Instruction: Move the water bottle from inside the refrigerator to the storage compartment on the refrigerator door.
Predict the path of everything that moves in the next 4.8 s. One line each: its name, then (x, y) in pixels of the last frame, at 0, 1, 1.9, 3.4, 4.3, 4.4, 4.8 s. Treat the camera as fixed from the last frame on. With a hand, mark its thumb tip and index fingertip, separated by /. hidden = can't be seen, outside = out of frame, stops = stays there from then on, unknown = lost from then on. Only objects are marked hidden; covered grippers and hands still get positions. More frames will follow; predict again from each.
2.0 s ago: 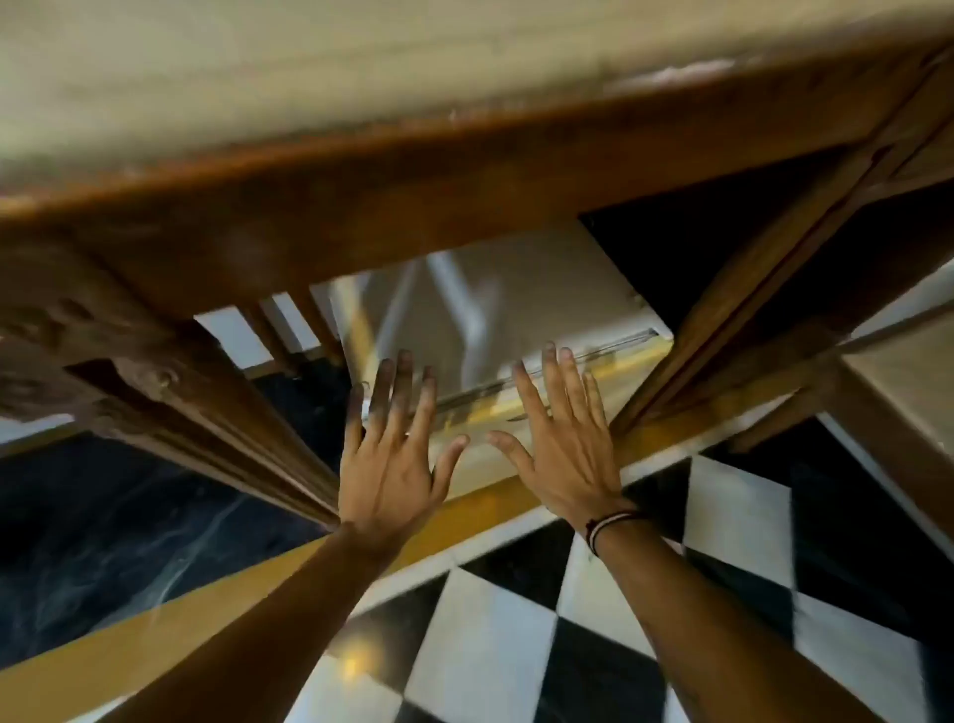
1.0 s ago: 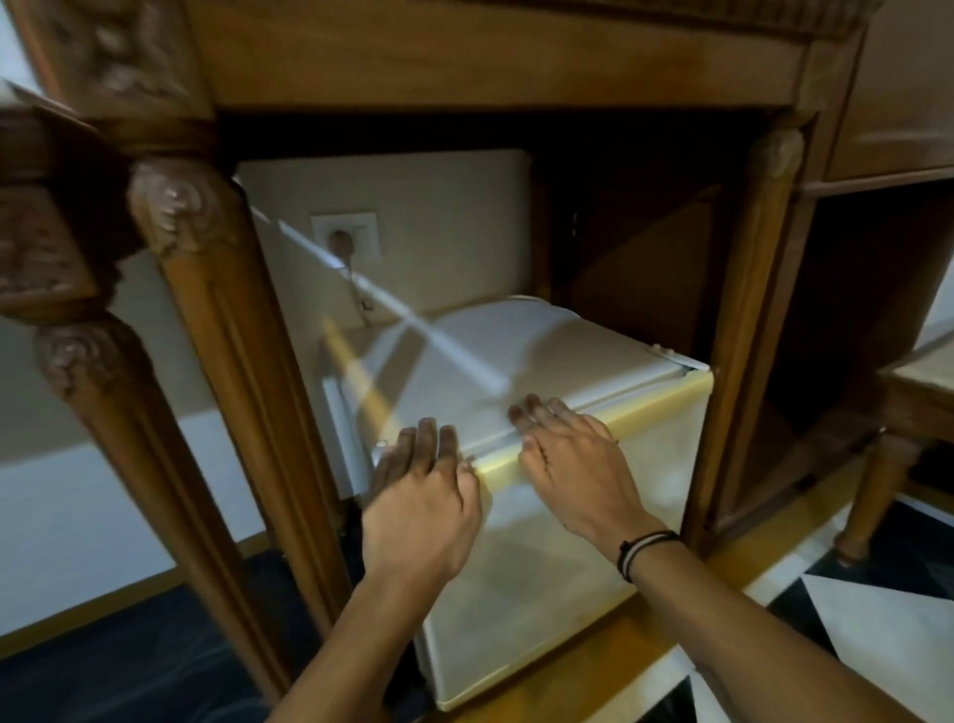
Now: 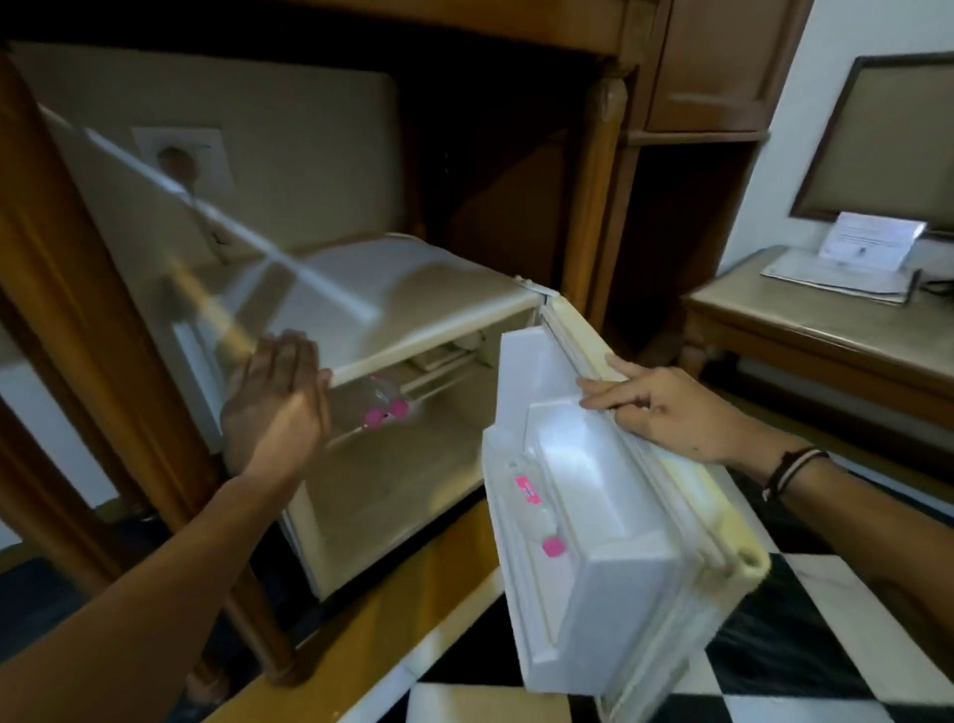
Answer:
cream mini refrigerator door: (611, 522) (681, 459) stops
clear water bottle with pink cap: (529, 496) (564, 485) (546, 444) stops
clear water bottle with pink cap: (386, 394) (386, 394) (386, 394) (387, 387) (579, 452) (586, 451) (578, 466)
left hand: (317, 370)/(296, 349) (309, 365)/(280, 322) (304, 362)/(285, 332) (306, 362)/(283, 326) (317, 365)/(281, 315) (316, 365)/(280, 318) (308, 363)/(274, 320)
right hand: (619, 411)/(578, 401) (601, 503)/(594, 500) (570, 413)/(561, 404) (387, 397)/(399, 411) (588, 401)/(584, 388) (598, 398)/(591, 383) (590, 412)/(589, 406)

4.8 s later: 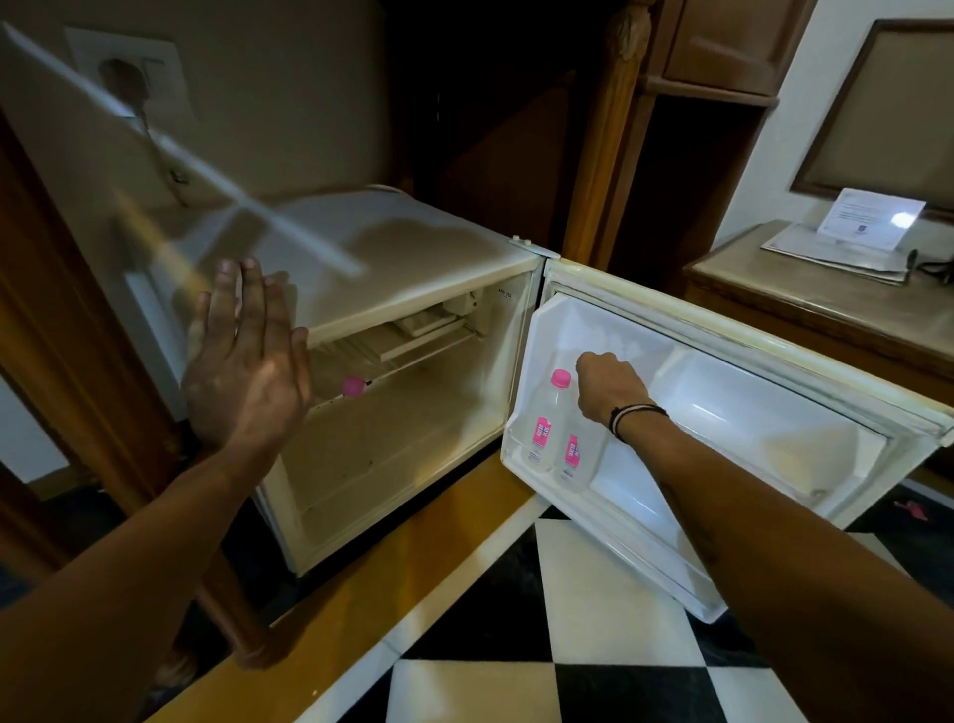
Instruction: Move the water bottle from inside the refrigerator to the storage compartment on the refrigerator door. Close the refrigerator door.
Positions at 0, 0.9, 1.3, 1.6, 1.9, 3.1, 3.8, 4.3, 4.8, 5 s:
cream mini refrigerator door: (708, 432) (708, 432) (708, 432) (708, 432) (708, 432) (708, 432) (708, 432) (712, 431) (658, 464) (594, 464)
clear water bottle with pink cap: (337, 371) (337, 371) (325, 372) (340, 377) (385, 377) (611, 467) (619, 469) (533, 517) stops
left hand: (284, 318)/(244, 266) (287, 321)/(238, 268) (285, 318)/(248, 268) (286, 320)/(250, 264) (297, 322)/(257, 260) (287, 331)/(245, 274) (290, 335)/(249, 277) (292, 341)/(253, 278) (287, 348)/(261, 286) (295, 340)/(262, 283)
right hand: (591, 384)/(589, 378) (412, 386)/(425, 367) (333, 394)/(340, 370) (371, 389)/(368, 376) (449, 368)/(443, 348) (600, 403)/(599, 391) (588, 386)/(598, 372) (609, 364)/(649, 297) (563, 404)/(601, 319) (526, 417)/(531, 333)

